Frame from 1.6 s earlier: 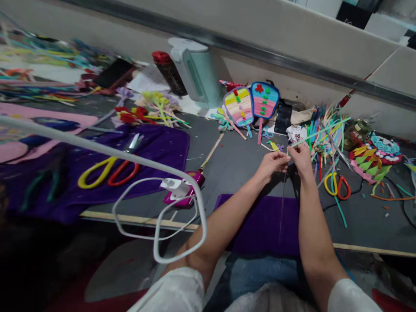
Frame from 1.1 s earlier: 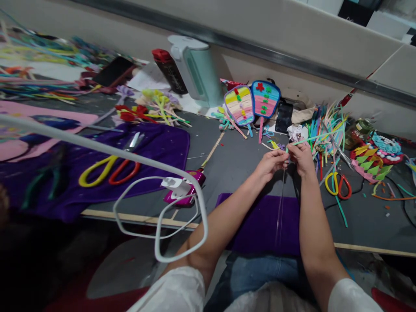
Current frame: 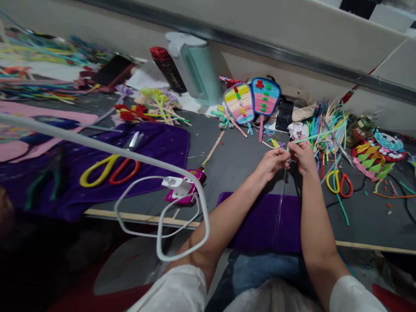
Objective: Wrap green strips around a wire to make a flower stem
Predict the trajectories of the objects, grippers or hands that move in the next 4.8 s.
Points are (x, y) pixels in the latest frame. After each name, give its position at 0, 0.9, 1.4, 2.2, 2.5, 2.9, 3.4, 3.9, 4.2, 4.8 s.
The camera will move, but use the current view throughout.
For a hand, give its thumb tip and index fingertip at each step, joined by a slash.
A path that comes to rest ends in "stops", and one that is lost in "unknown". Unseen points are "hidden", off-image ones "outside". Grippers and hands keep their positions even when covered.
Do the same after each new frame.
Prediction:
light green pipe cleaner: (315, 136) (325, 132) (311, 139) (313, 141) (310, 139) (322, 132) (311, 139) (305, 116) (299, 130) (301, 122)
thin metal stem wire: (282, 198) (279, 194) (279, 196) (279, 194) (280, 196) (279, 197) (278, 195) (277, 185) (275, 189) (275, 190)
left hand: (292, 155)/(287, 156) (293, 155)/(287, 157) (292, 154)/(287, 156) (292, 155)/(287, 155) (293, 156)/(289, 157) (294, 158)/(288, 158) (291, 155)/(286, 155) (286, 149)/(280, 150) (284, 146)/(279, 148) (280, 146)/(277, 146)
right hand: (289, 144)/(290, 147) (288, 144)/(289, 148) (289, 143)/(292, 147) (289, 144)/(292, 147) (290, 145)/(292, 147) (290, 147)/(292, 150) (288, 144)/(291, 148) (319, 143)/(315, 142) (323, 152)/(315, 148) (304, 160)/(299, 158)

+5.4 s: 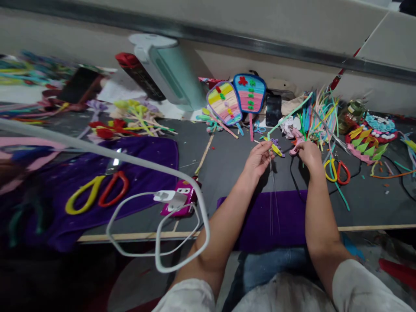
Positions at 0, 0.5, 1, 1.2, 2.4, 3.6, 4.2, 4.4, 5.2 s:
light green pipe cleaner: (290, 114) (307, 127) (310, 126) (303, 128) (304, 132) (308, 131) (303, 133) stops
thin metal stem wire: (272, 186) (277, 189) (278, 192) (278, 193) (275, 194) (280, 190) (276, 192) (274, 193) (279, 194)
left hand: (273, 142)/(269, 144) (285, 149)/(278, 150) stops
right hand: (300, 149)/(294, 149) (287, 134)/(287, 141) (285, 137)/(287, 141) (283, 137)/(284, 142) (282, 138)/(285, 145) (284, 138)/(285, 142) (282, 137)/(283, 140) stops

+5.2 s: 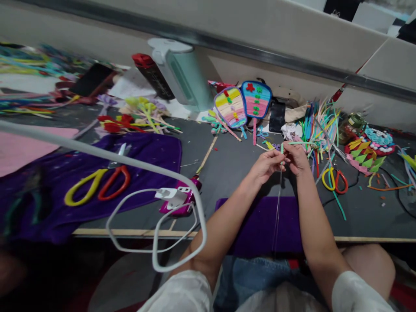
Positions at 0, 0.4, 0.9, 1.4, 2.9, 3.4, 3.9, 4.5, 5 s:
light green pipe cleaner: (303, 143) (308, 140) (302, 143) (314, 140) (307, 147) (311, 149) (305, 152) (307, 149) (291, 156)
thin metal stem wire: (279, 199) (278, 197) (276, 189) (278, 190) (279, 192) (276, 196) (280, 193) (283, 193) (280, 176)
left hand: (286, 157)/(282, 159) (288, 158)/(283, 159) (283, 157)/(281, 158) (287, 159)/(282, 159) (286, 156)/(282, 157) (286, 155)/(281, 156) (282, 153)/(281, 154) (282, 152)/(282, 155) (269, 143)/(269, 147)
right hand: (284, 145)/(284, 146) (285, 145)/(287, 148) (284, 145)/(284, 148) (285, 145)/(287, 149) (286, 143)/(286, 147) (287, 143)/(287, 146) (283, 143)/(284, 146) (281, 144)/(283, 149) (270, 149)/(269, 151)

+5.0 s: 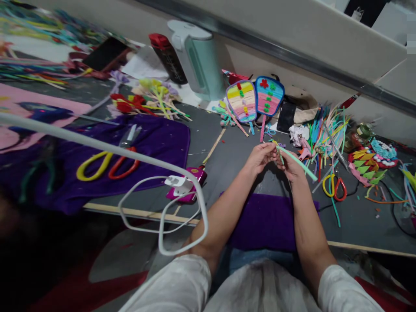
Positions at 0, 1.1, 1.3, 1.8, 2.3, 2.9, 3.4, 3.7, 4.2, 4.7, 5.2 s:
light green pipe cleaner: (296, 160) (292, 125) (296, 129) (299, 122) (295, 125) (302, 127) (296, 122) (301, 126) (296, 123) (307, 131) (295, 121)
thin metal stem wire: (284, 178) (294, 151) stops
right hand: (278, 150)/(276, 153) (286, 149)/(284, 151) (285, 149)/(283, 151) (287, 148)/(284, 152) (284, 151)/(281, 155) (285, 149)/(283, 150) (283, 150)/(279, 154) (285, 148)/(283, 152) (282, 152)/(278, 155) (285, 147)/(283, 150) (285, 150)/(281, 152)

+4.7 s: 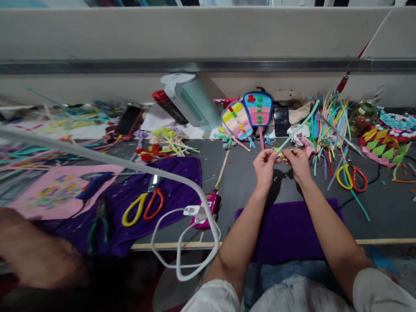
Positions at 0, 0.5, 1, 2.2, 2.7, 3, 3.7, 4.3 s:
light green pipe cleaner: (300, 127) (286, 120) (293, 126) (291, 131) (286, 125) (294, 139) (291, 135) (293, 155)

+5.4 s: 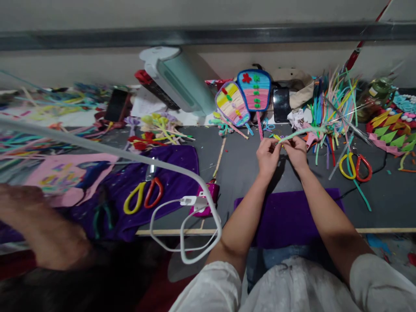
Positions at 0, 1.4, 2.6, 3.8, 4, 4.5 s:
light green pipe cleaner: (304, 131) (284, 109) (287, 112) (279, 111) (284, 115) (273, 118)
thin metal stem wire: (318, 125) (311, 123) (310, 123) (310, 118) (310, 115) (309, 103)

